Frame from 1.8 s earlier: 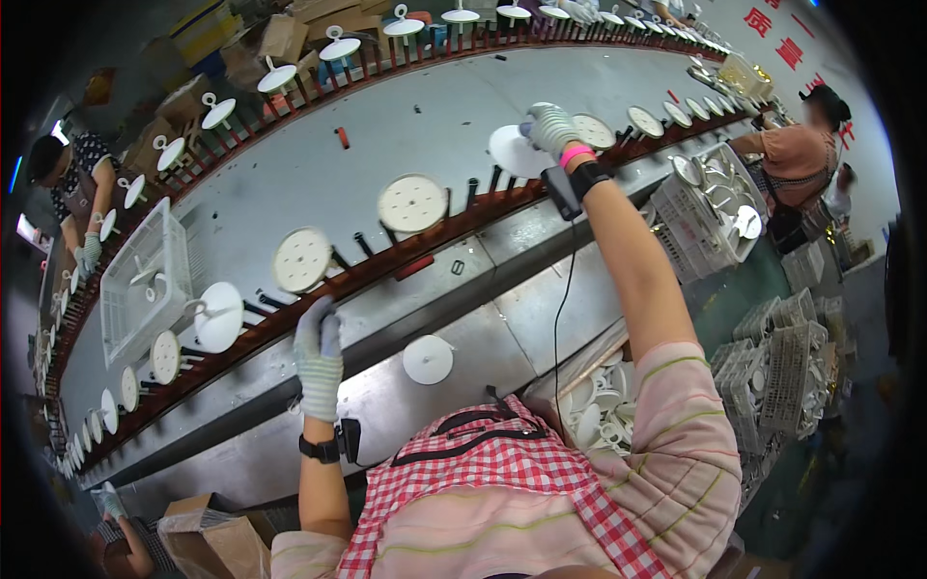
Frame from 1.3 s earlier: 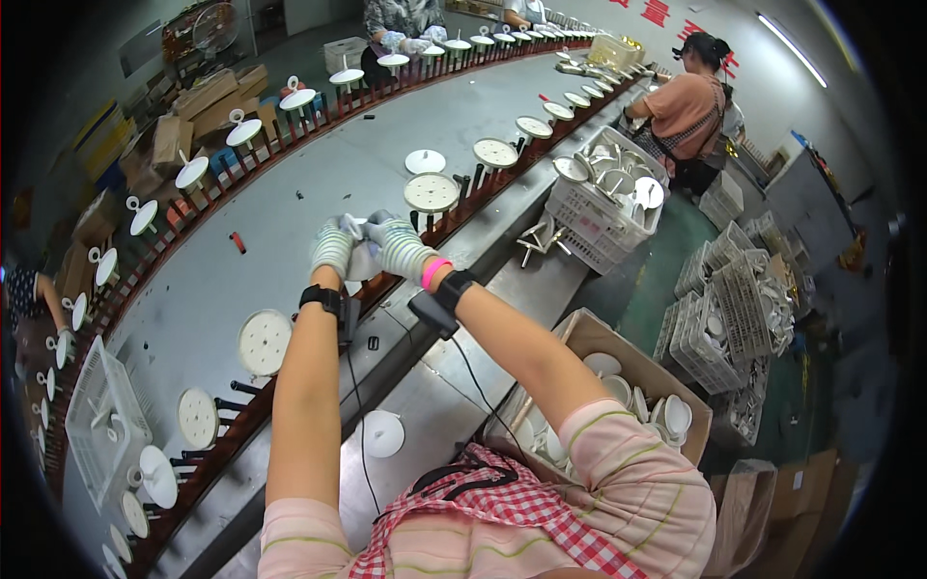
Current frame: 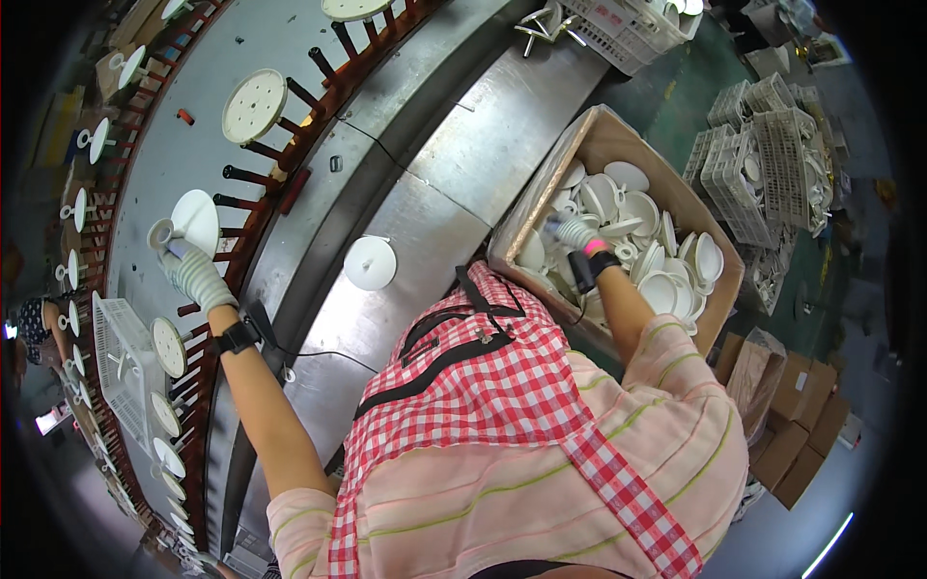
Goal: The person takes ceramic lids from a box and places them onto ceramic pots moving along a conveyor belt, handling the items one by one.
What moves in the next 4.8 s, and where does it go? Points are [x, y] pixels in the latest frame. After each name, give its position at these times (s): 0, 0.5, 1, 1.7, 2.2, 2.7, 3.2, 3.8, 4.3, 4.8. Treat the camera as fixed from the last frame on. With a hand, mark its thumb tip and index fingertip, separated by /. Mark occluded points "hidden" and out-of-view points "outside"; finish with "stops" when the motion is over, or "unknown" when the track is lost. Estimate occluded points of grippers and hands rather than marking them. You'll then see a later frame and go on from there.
white lid with ring handle: [194, 226] [156, 456] stops
white lid with ring handle: hidden [569, 221] [328, 253] [232, 140] [244, 150] [212, 195] [164, 454] stops
white lid with ring handle: hidden hidden hidden hidden hidden hidden [556, 237] [342, 269] [331, 22] [225, 157]
left hand: [170, 234]/[169, 232] [320, 294]/[316, 281] [369, 218]/[385, 190] [272, 60]/[271, 67] [253, 110]/[241, 105] [207, 232]/[185, 223] [344, 275]/[349, 269] [384, 229]/[378, 195] [342, 208]/[321, 172] [267, 71]/[275, 79]
right hand: [544, 222]/[546, 217] [599, 187]/[585, 180] [392, 203]/[376, 149] [300, 75]/[288, 53] [241, 94]/[258, 89] [445, 191]/[458, 211] [569, 222]/[576, 216] [478, 198]/[461, 169] outside [285, 82]/[282, 64]

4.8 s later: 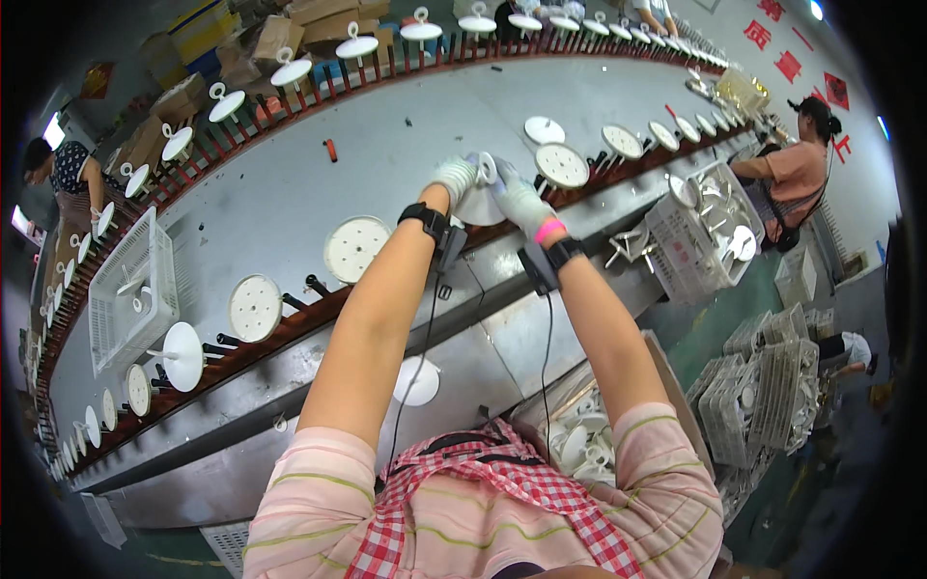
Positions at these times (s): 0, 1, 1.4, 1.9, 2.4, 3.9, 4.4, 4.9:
white lid with ring handle: [481, 195] [436, 205] [248, 334] stops
white lid with ring handle: hidden hidden [604, 411] [645, 171] [574, 149] [412, 192] [201, 353] [201, 353]
white lid with ring handle: hidden hidden hidden hidden hidden hidden [620, 379] [573, 358]
left hand: [474, 151]/[467, 161] [361, 191]/[351, 179] [332, 275]/[310, 255] [320, 325]/[298, 303] [397, 309]/[395, 282] [384, 173]/[372, 165] [380, 270]/[358, 237] [527, 332]/[537, 329]
right hand: [488, 171]/[487, 155] [601, 393]/[600, 397] [608, 421]/[611, 415] [633, 167]/[635, 158] [564, 139]/[577, 130] [601, 336]/[590, 337] [602, 390]/[603, 381] [604, 365]/[609, 346]

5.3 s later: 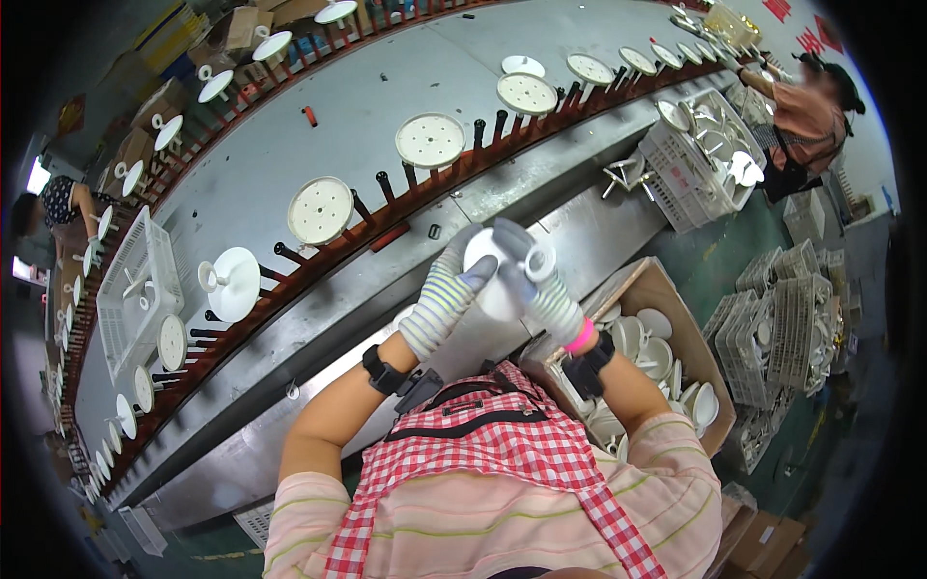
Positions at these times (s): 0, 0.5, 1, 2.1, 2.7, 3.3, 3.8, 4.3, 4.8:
white lid with ring handle: [501, 272] [475, 115] [413, 151] [317, 211] [191, 362] stops
white lid with ring handle: hidden hidden hidden [586, 330] [649, 238] [497, 110] [448, 141] [394, 179] [327, 184]
left hand: [489, 254]/[479, 226] [434, 168]/[423, 157] [418, 109]/[412, 113] [257, 193]/[248, 182] [266, 301]/[268, 298] [399, 279]/[401, 264] [441, 140]/[422, 131] [384, 139]/[362, 138] [298, 167]/[283, 166]
right hand: [507, 266]/[504, 231] [469, 96]/[483, 81] [429, 126]/[421, 108] [594, 325]/[600, 332] [663, 253]/[667, 241] [507, 78]/[517, 81] [462, 113]/[466, 103] [382, 141]/[391, 137] [578, 268]/[579, 293]

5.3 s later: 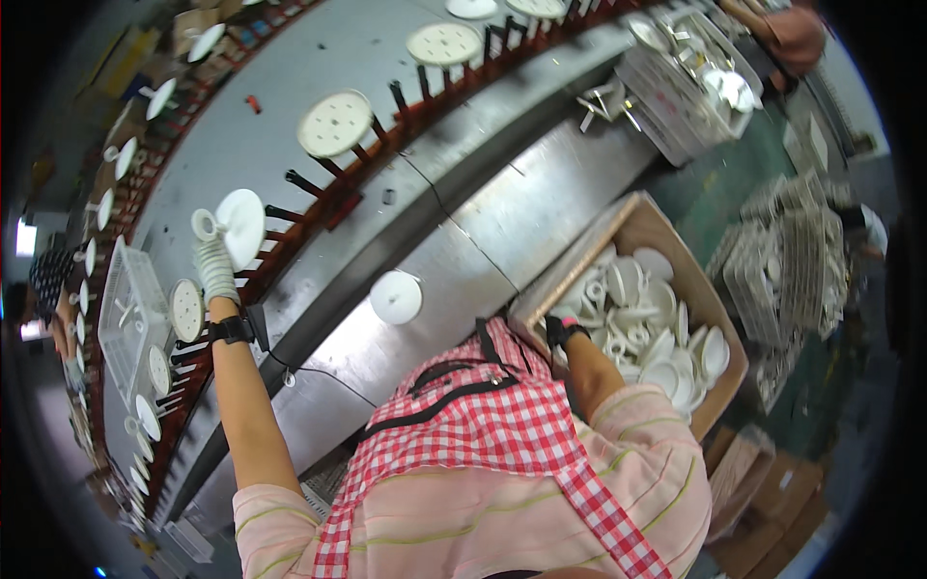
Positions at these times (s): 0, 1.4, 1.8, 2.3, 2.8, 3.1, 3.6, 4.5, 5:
white lid with ring handle: [237, 227] [146, 390] stops
white lid with ring handle: hidden [303, 100] [273, 136] [275, 173] [286, 170] [136, 405] stops
white lid with ring handle: hidden hidden hidden hidden hidden hidden [651, 239] [317, 116] [326, 153]
left hand: [220, 217]/[215, 222] [362, 96]/[362, 85] [355, 97]/[341, 101] [299, 148]/[298, 140] [241, 180]/[244, 186] [223, 240]/[238, 250] [248, 320]/[252, 312] [341, 159]/[342, 137] [349, 113]/[336, 104]
right hand: [554, 326]/[556, 326] [423, 57]/[431, 50] [366, 97]/[374, 89] [360, 184]/[354, 166] [652, 272]/[658, 271] [642, 289]/[648, 281] [687, 210]/[692, 195] [404, 58]/[384, 50] [344, 101]/[357, 96]

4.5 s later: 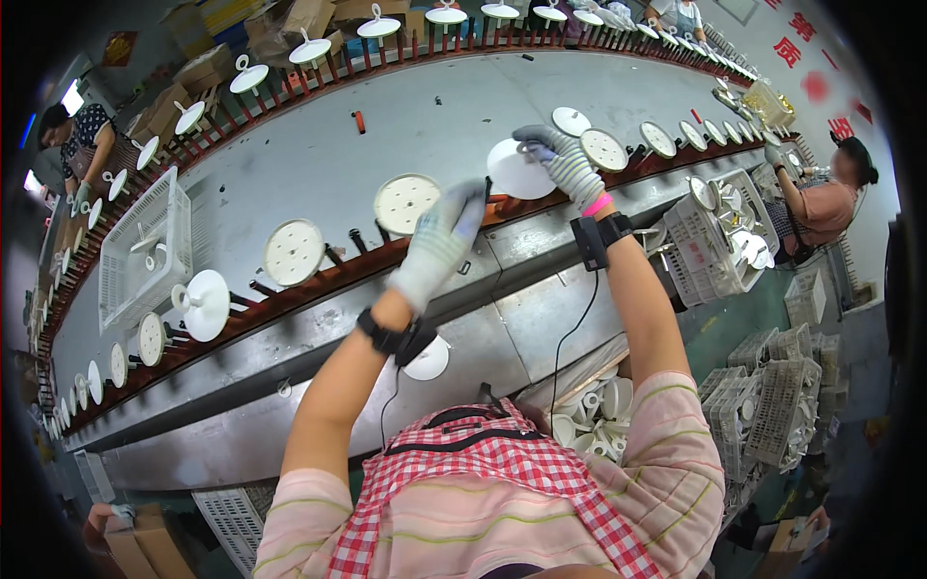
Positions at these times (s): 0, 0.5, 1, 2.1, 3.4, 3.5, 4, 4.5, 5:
white lid with ring handle: [521, 168] [453, 190] [376, 179] [187, 307] stops
white lid with ring handle: hidden hidden hidden [659, 287] [495, 172] [487, 175] [405, 175] [379, 196] [284, 259]
left hand: [474, 203]/[474, 186] [456, 165]/[443, 151] [357, 159]/[358, 148] [552, 310]/[542, 263] [488, 142]/[473, 151] [474, 144]/[458, 147] [366, 156]/[363, 144] [330, 191]/[312, 181] [554, 317]/[550, 274]
right hand: [531, 145]/[518, 130] [451, 152]/[459, 152] [456, 233]/[447, 216] [626, 301]/[605, 284] [492, 149]/[496, 148] [476, 144]/[484, 149] [514, 307]/[511, 292] [603, 393]/[610, 393] [620, 312]/[610, 292]

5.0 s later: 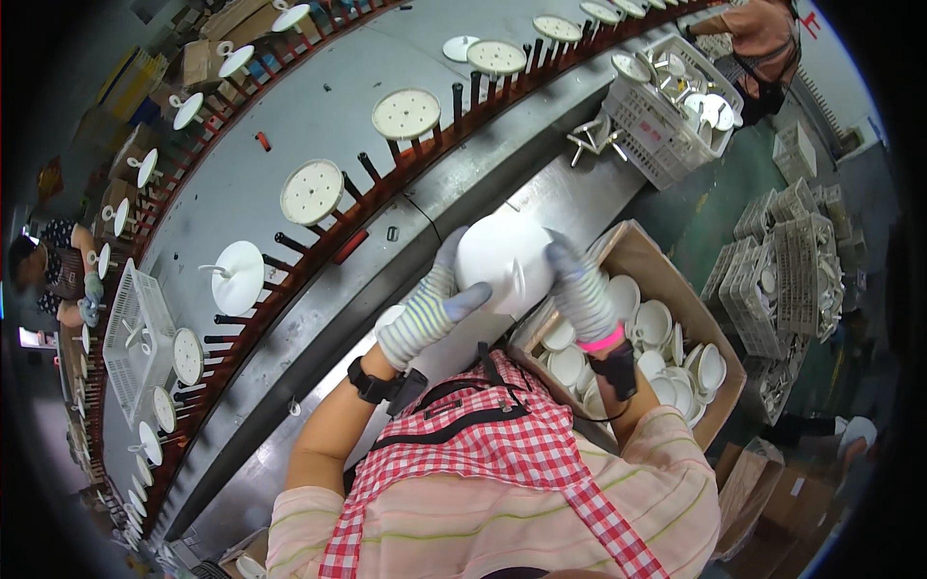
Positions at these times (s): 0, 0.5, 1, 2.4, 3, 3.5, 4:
white lid with ring handle: [504, 263] [379, 112] [378, 91] [178, 408] stops
white lid with ring handle: hidden hidden hidden hidden [559, 288] [457, 258] [425, 115]
left hand: [478, 281]/[464, 233] [440, 244]/[421, 207] [389, 98]/[387, 108] [426, 285]/[417, 251] [492, 307]/[492, 274] [438, 280]/[423, 232] [414, 274]/[405, 246]
right hand: [557, 248]/[545, 225] [475, 78]/[485, 63] [424, 103]/[430, 80] [623, 298]/[638, 293] [575, 301]/[582, 280] [459, 242]/[455, 209] [415, 98]/[430, 86]

